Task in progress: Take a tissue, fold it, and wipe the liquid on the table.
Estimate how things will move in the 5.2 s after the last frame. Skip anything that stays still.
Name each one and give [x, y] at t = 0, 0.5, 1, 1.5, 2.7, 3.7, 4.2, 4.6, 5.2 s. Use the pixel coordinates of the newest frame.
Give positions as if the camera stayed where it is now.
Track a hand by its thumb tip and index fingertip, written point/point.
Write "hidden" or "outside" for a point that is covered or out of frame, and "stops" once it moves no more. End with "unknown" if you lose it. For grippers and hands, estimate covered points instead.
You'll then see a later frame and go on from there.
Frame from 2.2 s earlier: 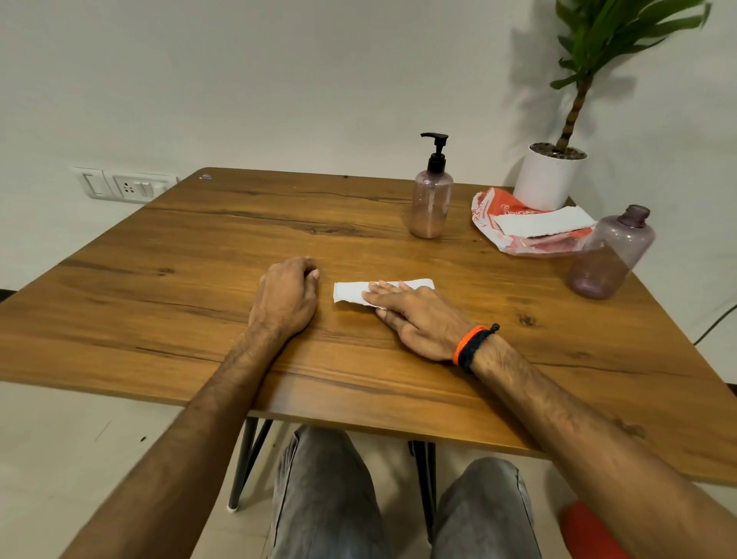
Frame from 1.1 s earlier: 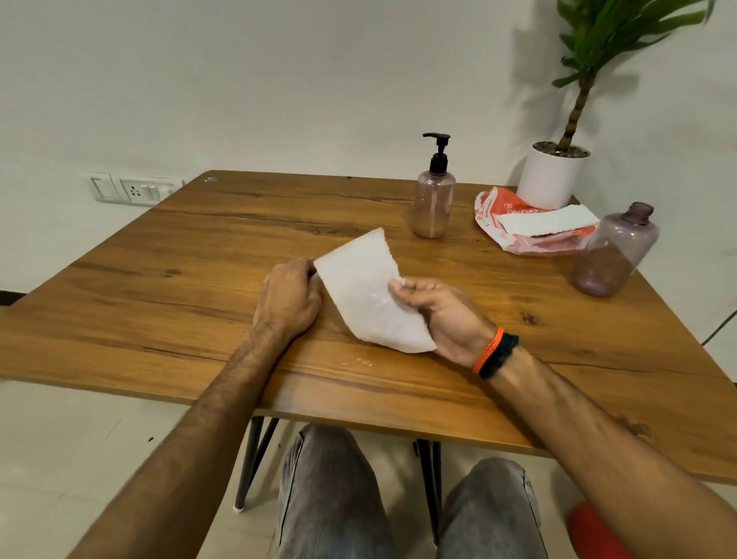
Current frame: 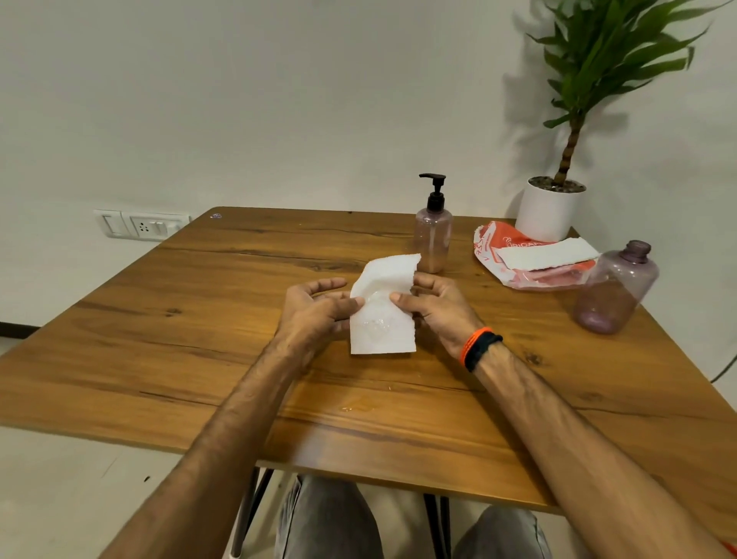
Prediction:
white paper tissue: [382, 307] [383, 318] [389, 316] [416, 283] [406, 358] [278, 471] [334, 378] [296, 444] [359, 373]
left hand: [364, 300]/[345, 282] [344, 296]/[354, 288] [368, 300]/[345, 278] [325, 322]/[321, 305] [309, 344]/[311, 324] [274, 359]/[287, 337] [263, 366]/[276, 342] stops
right hand: [390, 296]/[391, 276] [409, 299]/[384, 298] [384, 309]/[389, 281] [428, 285]/[407, 267] [416, 379]/[383, 350] [289, 506]/[252, 480] [347, 392]/[322, 361] [306, 477]/[261, 433] [364, 393]/[337, 362]

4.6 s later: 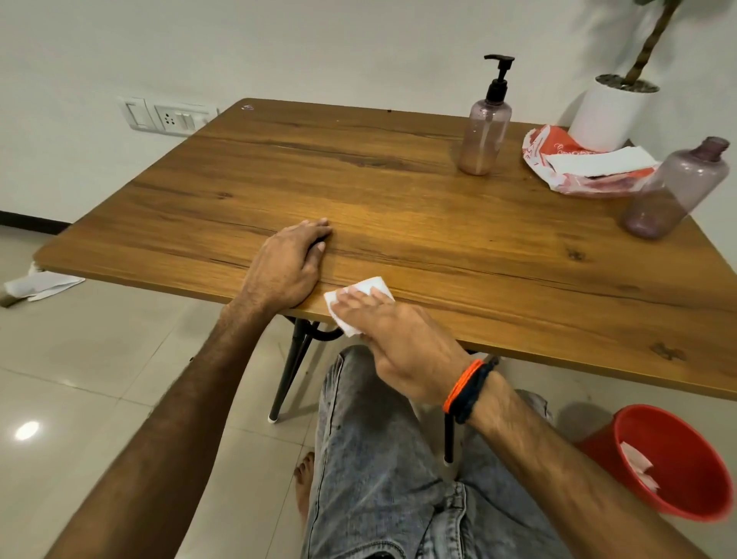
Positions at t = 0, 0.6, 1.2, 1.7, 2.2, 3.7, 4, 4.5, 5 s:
white paper tissue: [359, 303] [414, 252] [340, 300] [401, 249] [397, 233] [425, 217] [416, 229] stops
left hand: [321, 244]/[330, 226] [322, 243]/[331, 225] [321, 243]/[329, 223] [346, 211]/[353, 207] [380, 227]/[375, 215] [389, 217]/[393, 206] [380, 229]/[394, 227] [376, 215]/[369, 191] [393, 233]/[384, 215]
right hand: [369, 329]/[328, 292] [418, 269]/[392, 242] [348, 306]/[326, 316] [405, 233]/[388, 225] [412, 224]/[422, 209] [444, 173]/[412, 204] [415, 217]/[407, 220] [416, 234]/[412, 216] [419, 232]/[419, 212]

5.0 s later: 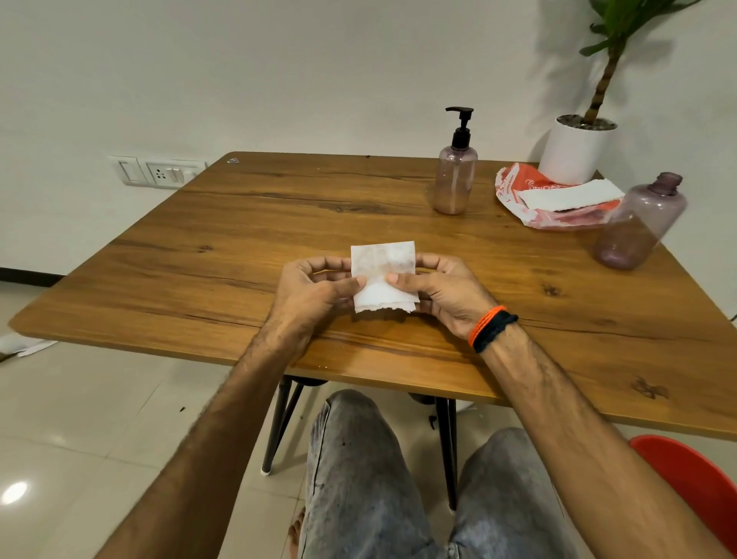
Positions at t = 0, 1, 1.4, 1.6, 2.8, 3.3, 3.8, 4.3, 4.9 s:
white paper tissue: [383, 277] [383, 285] [382, 284] [388, 287] [371, 261] [403, 229] [344, 273] [413, 220] [362, 293]
left hand: [363, 282]/[354, 265] [364, 278]/[356, 264] [366, 279]/[343, 243] [367, 278]/[342, 242] [316, 282]/[313, 264] stops
right hand: [389, 280]/[389, 261] [390, 278]/[391, 272] [390, 275]/[385, 266] [389, 272]/[379, 267] [391, 276]/[367, 264] [418, 228]/[399, 217] [376, 285]/[342, 276] [436, 230]/[416, 218] [398, 304]/[365, 289]

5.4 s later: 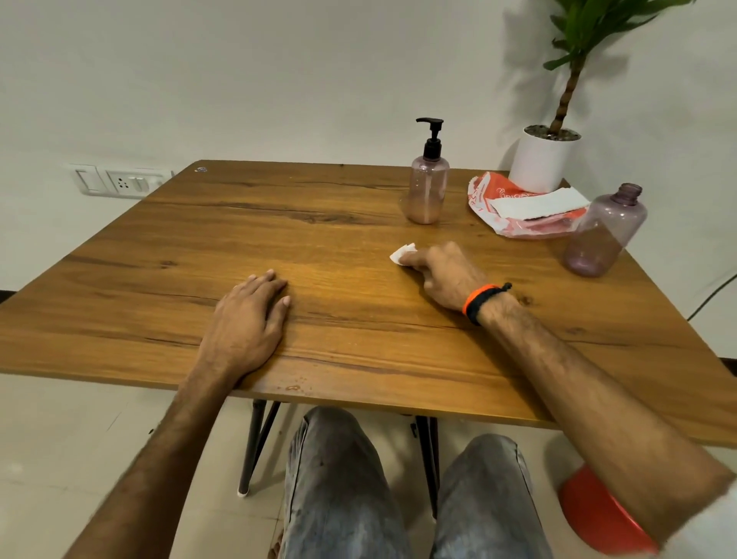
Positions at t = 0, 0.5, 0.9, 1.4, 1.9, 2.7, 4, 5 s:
white paper tissue: [403, 254] [397, 251] [420, 242] [348, 318] [416, 246] [358, 318] [409, 245] [332, 265]
right hand: [427, 269]/[399, 255] [423, 259]/[400, 242] [441, 260]/[415, 243] [389, 327]/[354, 309] [438, 263]/[412, 249] [398, 335]/[365, 310] [428, 267]/[405, 245] [358, 287]/[322, 272]

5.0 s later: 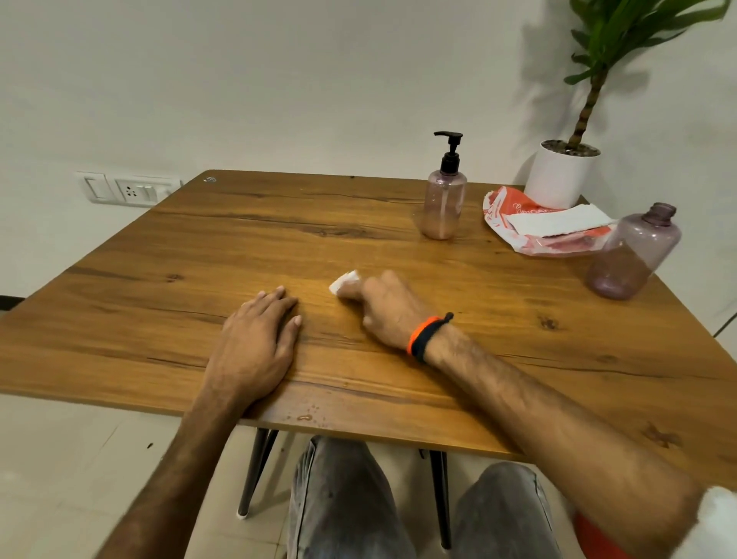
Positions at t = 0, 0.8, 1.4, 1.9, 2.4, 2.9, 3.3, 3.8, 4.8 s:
white paper tissue: [344, 282] [330, 271] [376, 264] [361, 327] [383, 348] [402, 333] [386, 367] [376, 378] [292, 387]
left hand: [298, 316]/[296, 294] [288, 317]/[295, 293] [287, 319]/[294, 294] [288, 319]/[294, 295] [288, 320]/[294, 296] [288, 322]/[294, 297] [290, 322]/[294, 298] [282, 324]/[293, 301] [260, 325]/[279, 302]
right hand: [372, 306]/[334, 289] [360, 283]/[326, 275] [398, 274]/[373, 266] [395, 340]/[357, 329] [400, 343]/[373, 323] [438, 352]/[397, 330] [431, 386]/[389, 362] [379, 429]/[362, 362] [322, 397]/[296, 375]

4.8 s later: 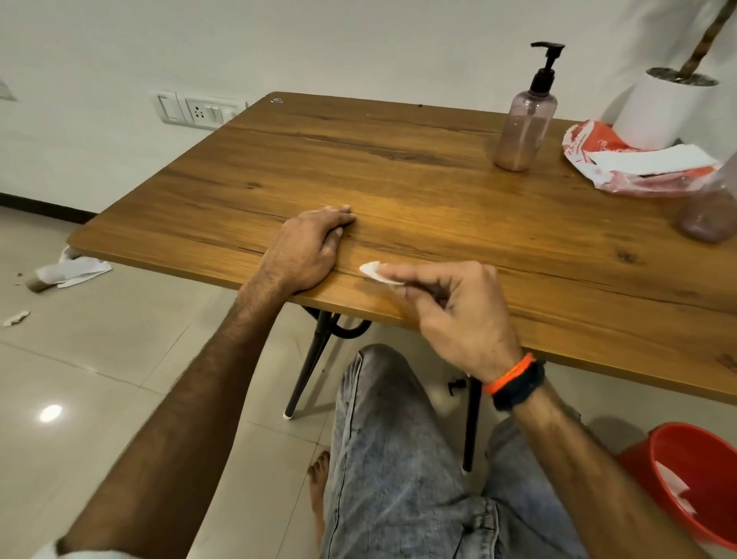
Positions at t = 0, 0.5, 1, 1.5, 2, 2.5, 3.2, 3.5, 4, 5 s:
white paper tissue: [379, 273] [333, 311] [384, 239] [340, 319] [368, 287] [416, 261] [429, 292] [456, 268] [419, 315] [410, 240]
right hand: [404, 286]/[384, 262] [376, 328]/[319, 313] [413, 254]/[382, 229] [373, 319]/[336, 307] [400, 311]/[354, 287] [444, 284]/[405, 257] [459, 327]/[413, 293] [499, 297]/[454, 262] [466, 332]/[422, 305] [424, 265]/[395, 237]

